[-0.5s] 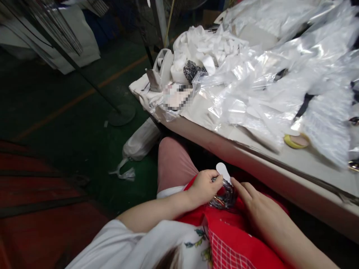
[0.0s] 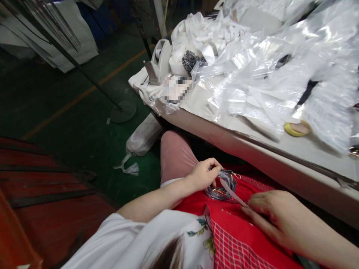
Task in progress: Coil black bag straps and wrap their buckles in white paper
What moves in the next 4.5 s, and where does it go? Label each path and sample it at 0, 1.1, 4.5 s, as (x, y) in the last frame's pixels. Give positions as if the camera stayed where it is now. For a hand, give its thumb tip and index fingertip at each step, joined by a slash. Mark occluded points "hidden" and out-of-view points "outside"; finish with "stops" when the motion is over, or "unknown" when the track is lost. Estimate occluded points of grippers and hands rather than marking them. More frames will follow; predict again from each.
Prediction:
white serrated tie strip: (233, 194) (230, 169) hidden
left hand: (221, 169)/(222, 171) (233, 173)/(228, 181) unknown
right hand: (244, 210)/(260, 226) (228, 169)/(231, 175) outside

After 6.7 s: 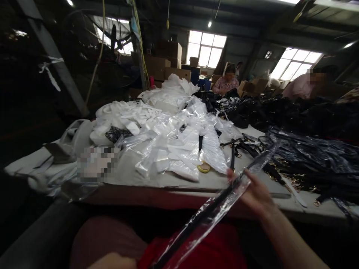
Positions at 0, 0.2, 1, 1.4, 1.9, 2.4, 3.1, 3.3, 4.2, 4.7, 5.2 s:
black strap in clear plastic sleeve: (216, 209) (206, 218) (182, 250) (164, 251) (158, 243) (132, 237) (142, 231) (125, 256) (149, 223) (122, 249) (146, 228)

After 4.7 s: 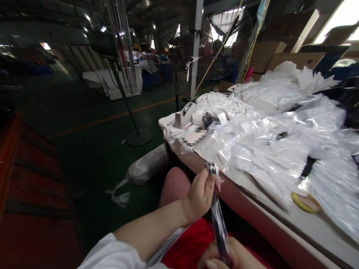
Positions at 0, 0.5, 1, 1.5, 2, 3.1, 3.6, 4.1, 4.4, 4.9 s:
black strap in clear plastic sleeve: (216, 202) (226, 203) (212, 180) (229, 200) (221, 203) (230, 234) (230, 237) (230, 240) (232, 236) (227, 246)
left hand: (218, 177)/(223, 179) (220, 181)/(228, 213) (203, 157)/(219, 166) (237, 215)/(224, 206) (219, 182)/(228, 200) (233, 210)/(236, 214) unknown

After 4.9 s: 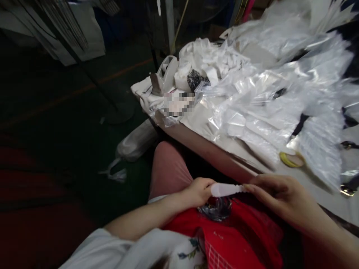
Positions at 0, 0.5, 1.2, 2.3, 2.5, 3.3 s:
black strap in clear plastic sleeve: (216, 208) (218, 211) (217, 216) (218, 219) (219, 219) (224, 217)
white serrated tie strip: (225, 190) (222, 212) (227, 204) (229, 190) (228, 195) (237, 198)
left hand: (219, 186)/(222, 193) (221, 190)/(225, 195) (220, 192)/(224, 198) (228, 195)/(222, 202) (231, 193)/(223, 202) (225, 185)/(226, 190)
right hand: (247, 188)/(246, 193) (235, 213)/(247, 225) (223, 205)/(228, 208) (229, 193)/(227, 195) (233, 190)/(225, 190) (249, 194)/(244, 202)

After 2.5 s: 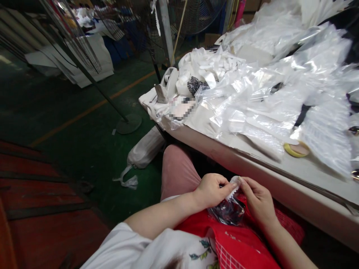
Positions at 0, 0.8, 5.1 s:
white serrated tie strip: (234, 186) (243, 188) hidden
left hand: (237, 184)/(231, 194) (231, 177)/(233, 183) unknown
right hand: (239, 181)/(232, 183) (253, 182)/(250, 190) (322, 213)/(269, 185)

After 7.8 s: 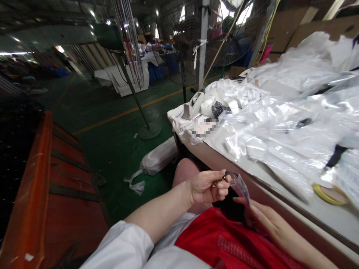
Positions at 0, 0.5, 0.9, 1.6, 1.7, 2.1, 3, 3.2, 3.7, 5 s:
black strap in clear plastic sleeve: (238, 187) (251, 197) (237, 197) (227, 185) (237, 186) (228, 190) (235, 197) (228, 187) (235, 190) (238, 182)
left hand: (227, 172)/(229, 181) (242, 197)/(248, 202) (237, 188)/(235, 205) (223, 168)/(227, 170) (231, 182)/(232, 183) (223, 167)/(232, 188) (230, 180)/(237, 204) (220, 163)/(236, 185) (239, 200)/(231, 194) (243, 195)/(235, 189)
right hand: (247, 207)/(235, 202) (260, 201)/(266, 233) (242, 192)/(239, 200) unknown

